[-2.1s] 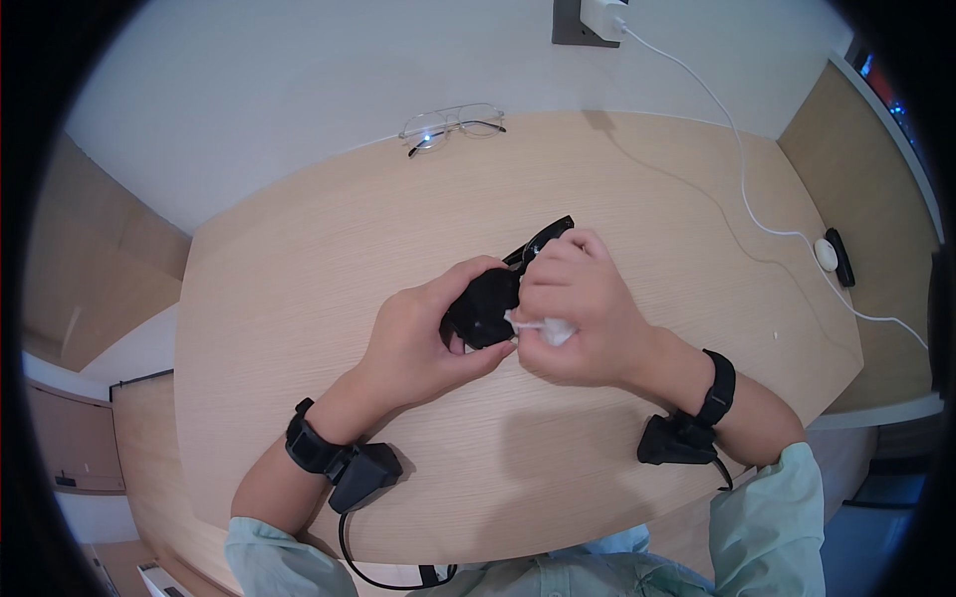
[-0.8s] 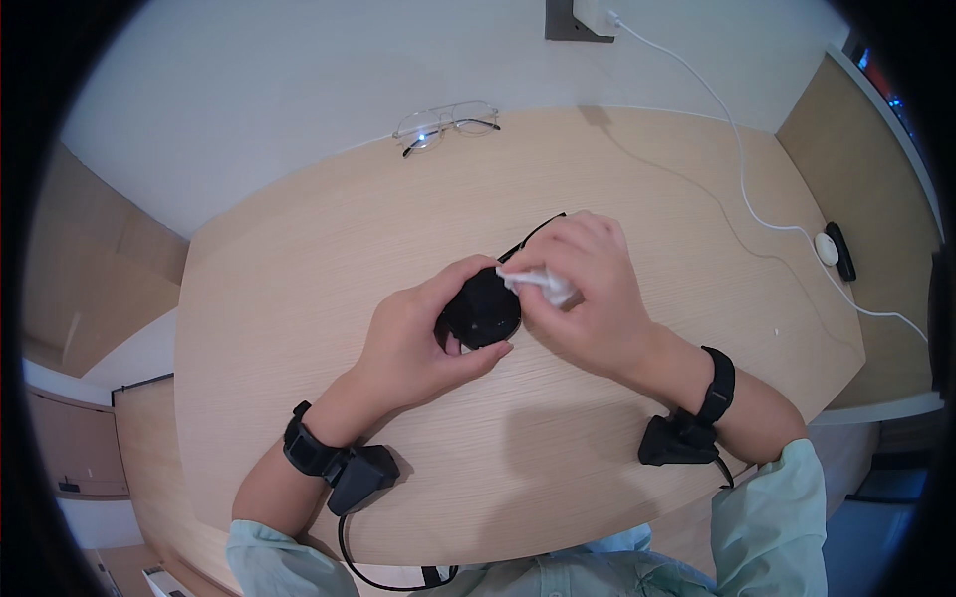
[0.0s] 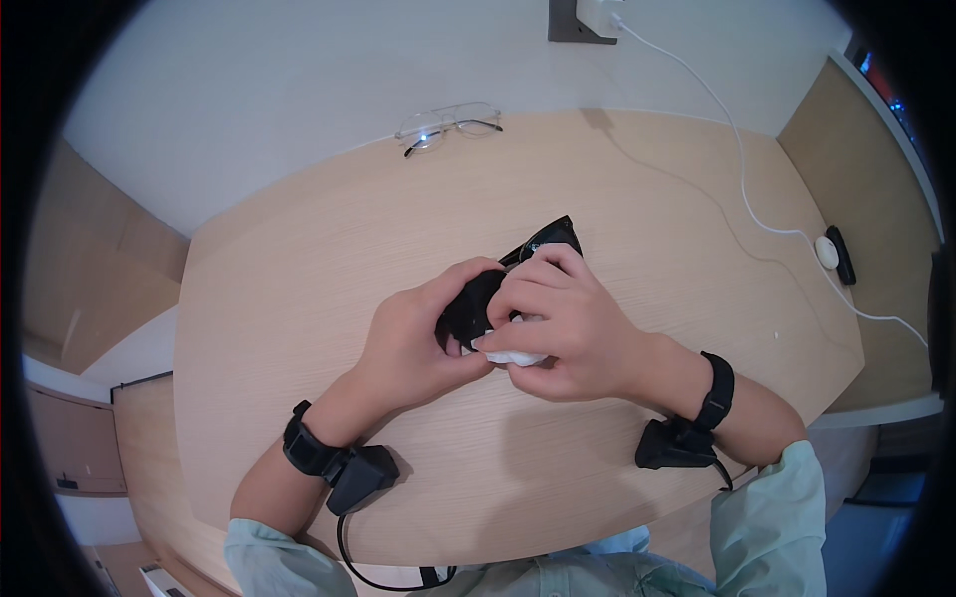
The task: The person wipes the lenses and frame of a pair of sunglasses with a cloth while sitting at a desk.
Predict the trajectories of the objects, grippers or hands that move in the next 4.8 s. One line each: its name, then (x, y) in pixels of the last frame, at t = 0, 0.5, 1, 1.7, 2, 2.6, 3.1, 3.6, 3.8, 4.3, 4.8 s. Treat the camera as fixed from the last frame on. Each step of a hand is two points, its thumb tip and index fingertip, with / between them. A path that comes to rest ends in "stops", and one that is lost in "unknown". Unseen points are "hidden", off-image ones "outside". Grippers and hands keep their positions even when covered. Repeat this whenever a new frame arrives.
white cleaning cloth: (512, 355) (535, 294) (514, 345) (513, 321) (504, 342) (528, 306) (516, 326) (536, 309) (518, 345) (546, 276) (515, 352)
right hand: (519, 354)/(494, 351) (526, 301)/(508, 286) (516, 343)/(491, 339) (513, 325)/(504, 317) (508, 346)/(496, 340) (519, 310)/(510, 300) (514, 334)/(502, 328) (518, 313)/(513, 301) (514, 342)/(502, 336) (525, 290)/(520, 278) (510, 354)/(498, 349)

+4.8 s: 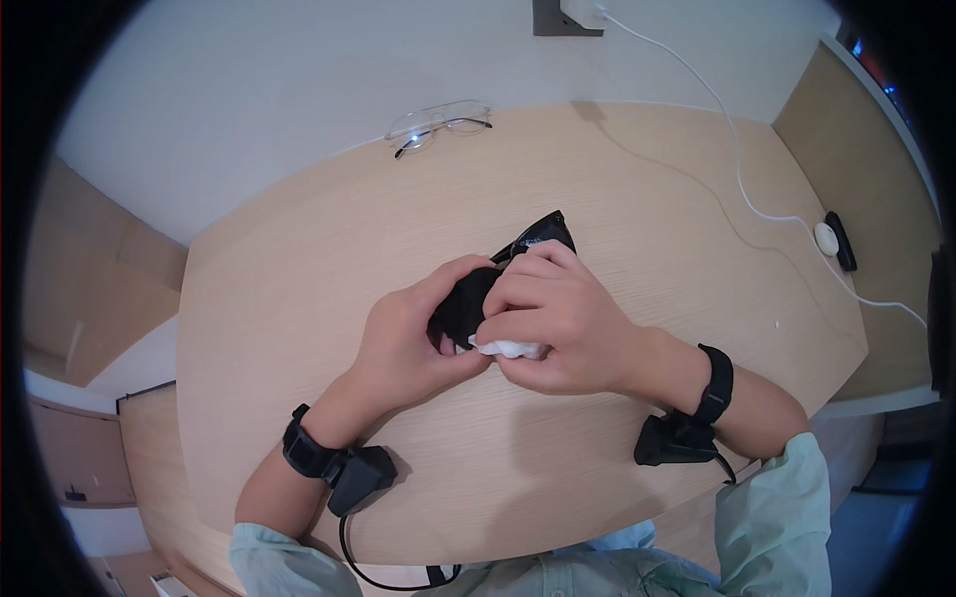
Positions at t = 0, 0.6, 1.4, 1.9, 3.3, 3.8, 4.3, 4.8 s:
white cleaning cloth: (511, 349) (535, 295) (536, 280) (509, 345) (556, 266) (591, 204) (567, 243) (584, 219)
right hand: (507, 352)/(494, 347) (515, 302)/(506, 290) (522, 291)/(510, 280) (507, 344)/(496, 342) (540, 267)/(537, 257) (568, 204)/(566, 198) (551, 249)/(548, 239) (566, 231)/(562, 221)

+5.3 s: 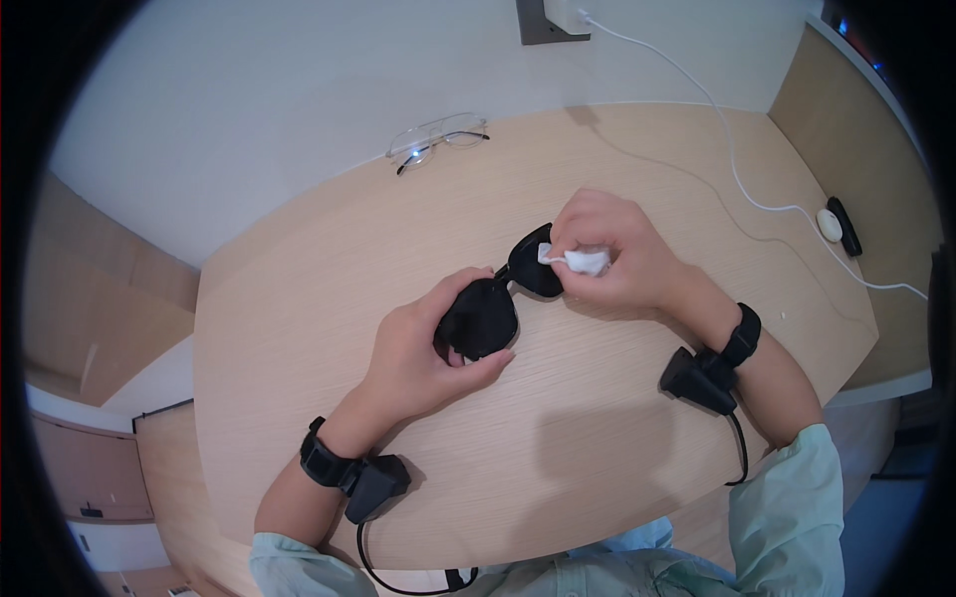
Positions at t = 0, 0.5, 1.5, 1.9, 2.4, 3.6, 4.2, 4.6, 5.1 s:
white cleaning cloth: (581, 261) (583, 228) (601, 206) (591, 241) (542, 291) (500, 356) (543, 345) (554, 308) (532, 368)
left hand: (501, 359)/(487, 277) (503, 354)/(489, 273) (504, 356)/(491, 276) (506, 357)/(491, 277) (511, 356)/(481, 267) (506, 354)/(489, 270) (501, 359)/(493, 254) (505, 361)/(489, 260) (491, 361)/(491, 269)
right hand: (562, 266)/(565, 257) (562, 241)/(566, 235) (586, 217)/(586, 214) (573, 247)/(574, 236) (538, 293)/(523, 285) (502, 361)/(473, 349) (528, 346)/(519, 345) (542, 307)/(522, 301) (528, 365)/(502, 361)

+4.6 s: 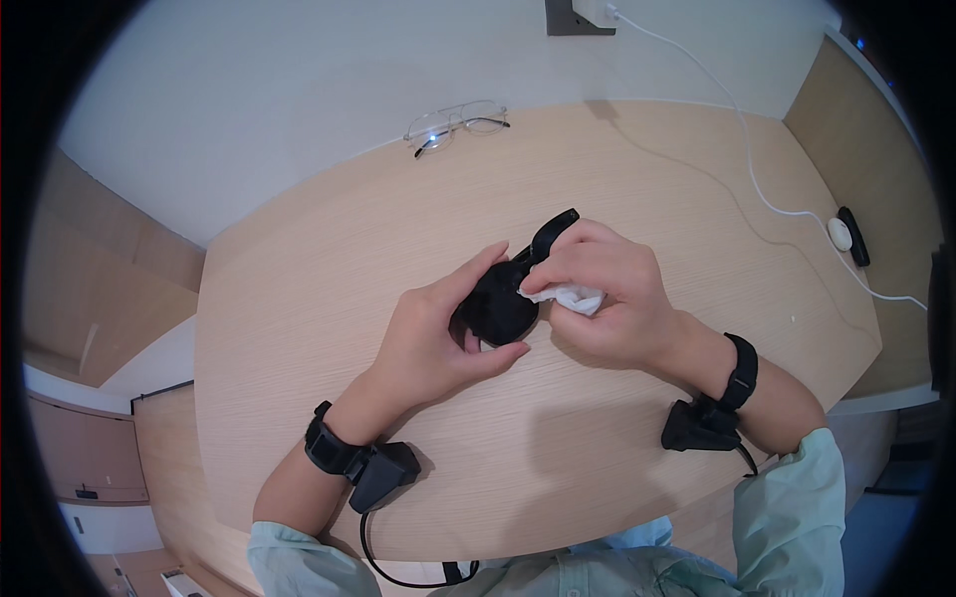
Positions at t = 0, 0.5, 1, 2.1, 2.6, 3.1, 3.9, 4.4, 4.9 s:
white cleaning cloth: (571, 298) (545, 358) (579, 310) (566, 298) (555, 276) (552, 306) (552, 316) (556, 281) (538, 332)
right hand: (558, 297)/(539, 290) (541, 356)/(516, 350) (559, 311)/(544, 306) (552, 304)/(534, 285) (549, 281)/(536, 266) (541, 311)/(529, 297) (537, 317)/(526, 304) (538, 281)/(524, 267) (523, 332)/(506, 326)

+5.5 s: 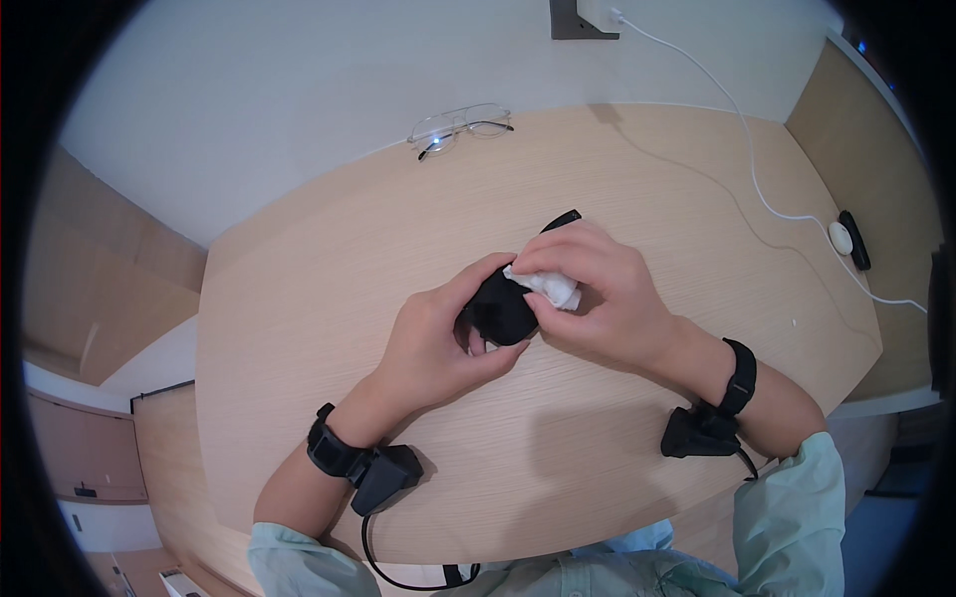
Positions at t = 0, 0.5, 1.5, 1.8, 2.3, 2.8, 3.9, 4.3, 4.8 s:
black sunglasses: (512, 285) (521, 266) (532, 263) stops
white cleaning cloth: (550, 285) (551, 318) (603, 226) (595, 244) (592, 270) (620, 231) (607, 235) (589, 256) (600, 234)
right hand: (539, 295)/(526, 273) (541, 324)/(521, 319) (594, 233)/(580, 218) (580, 255)/(564, 239) (578, 279)/(556, 278) (597, 229)/(592, 233) (588, 237)/(580, 231) (576, 253)/(563, 245) (587, 233)/(578, 221)

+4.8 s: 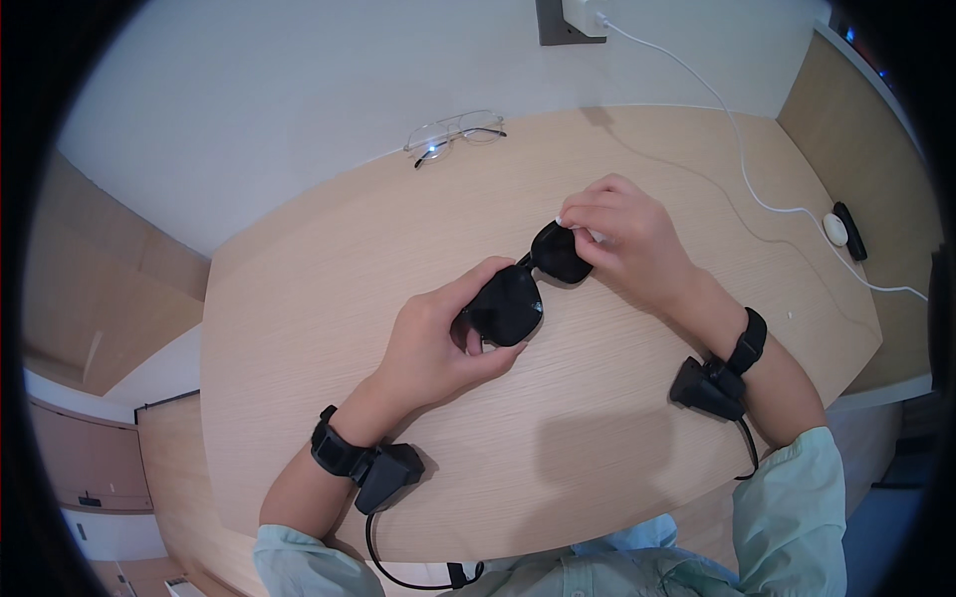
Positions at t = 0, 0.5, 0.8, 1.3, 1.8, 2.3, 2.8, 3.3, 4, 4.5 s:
white cleaning cloth: (592, 234) (599, 230) (600, 231) (611, 258) (602, 218) (600, 236) (608, 271) (588, 213) (586, 299) (590, 219)
right hand: (579, 234)/(570, 222) (584, 233)/(579, 221) (586, 235)/(583, 224) (592, 265)/(600, 258) (593, 206)/(585, 206) (579, 240)/(570, 237) (584, 284)/(593, 284) (585, 211)/(575, 194) (589, 284)/(591, 288) (583, 222)/(575, 216)

